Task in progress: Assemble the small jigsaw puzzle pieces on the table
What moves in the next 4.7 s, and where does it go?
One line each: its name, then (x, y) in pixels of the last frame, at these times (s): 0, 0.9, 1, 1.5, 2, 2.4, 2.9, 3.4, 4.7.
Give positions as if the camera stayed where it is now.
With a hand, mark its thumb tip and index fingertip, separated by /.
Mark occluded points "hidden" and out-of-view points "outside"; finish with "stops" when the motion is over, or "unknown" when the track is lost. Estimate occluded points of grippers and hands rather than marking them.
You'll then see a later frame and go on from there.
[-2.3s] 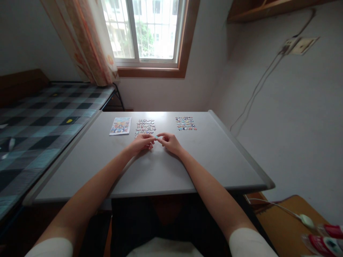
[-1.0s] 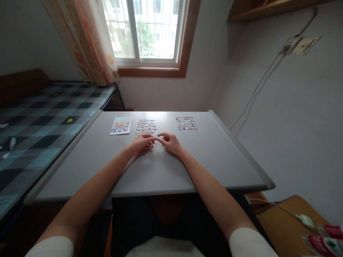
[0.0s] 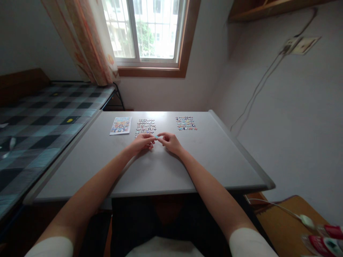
small light-blue jigsaw piece: (157, 138) (157, 137) (157, 137) (157, 138) (157, 138) (157, 138) (156, 138) (159, 137) (160, 122)
right hand: (157, 139)/(157, 137) (158, 139)/(157, 137) (158, 139)/(157, 137) (157, 140)/(156, 138) (157, 140)/(156, 138) (157, 140)/(157, 138) (157, 141)/(156, 138) (160, 139)/(160, 137) (162, 126)/(159, 123)

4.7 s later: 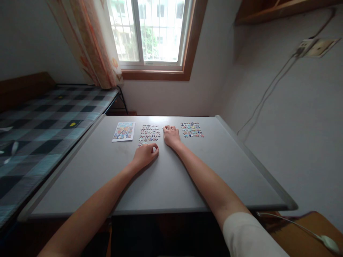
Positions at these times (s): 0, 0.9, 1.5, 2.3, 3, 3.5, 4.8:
right hand: (166, 133)/(163, 129) (163, 134)/(162, 128) (162, 134)/(161, 128) (162, 134)/(162, 127) (165, 140)/(165, 134) (165, 141)/(165, 135) (154, 127)/(154, 126)

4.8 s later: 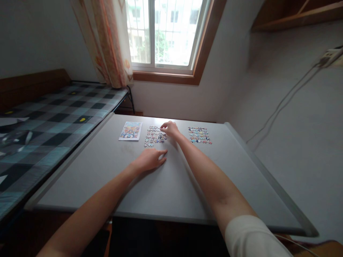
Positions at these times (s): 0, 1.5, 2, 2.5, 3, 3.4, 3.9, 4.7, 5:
small blue patterned jigsaw piece: (152, 146) (152, 144) (162, 147) (169, 145) (167, 147) stops
left hand: (166, 159)/(167, 152) (166, 159)/(167, 152) (166, 159)/(167, 153) (164, 148)/(164, 145) (166, 150)/(166, 145) (165, 149)/(165, 146) (164, 148)/(165, 146) (162, 148)/(162, 148) (162, 148)/(162, 149)
right hand: (161, 129)/(161, 128) (153, 146)/(152, 145) (163, 146)/(162, 146) (170, 145)/(171, 144) (169, 146)/(169, 145) (169, 147)/(169, 145) (169, 147)/(167, 147) stops

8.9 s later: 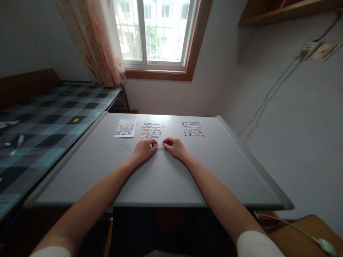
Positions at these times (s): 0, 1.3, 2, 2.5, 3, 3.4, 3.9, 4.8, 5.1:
small blue patterned jigsaw piece: (161, 143) (161, 144) (166, 129) (165, 125) (165, 126) stops
right hand: (164, 144)/(162, 144) (164, 144)/(162, 144) (167, 130)/(165, 127) (167, 124)/(165, 123) (167, 124)/(165, 123) (168, 124)/(166, 122) (165, 128)/(162, 127) (170, 130)/(167, 125) (168, 131)/(165, 127)

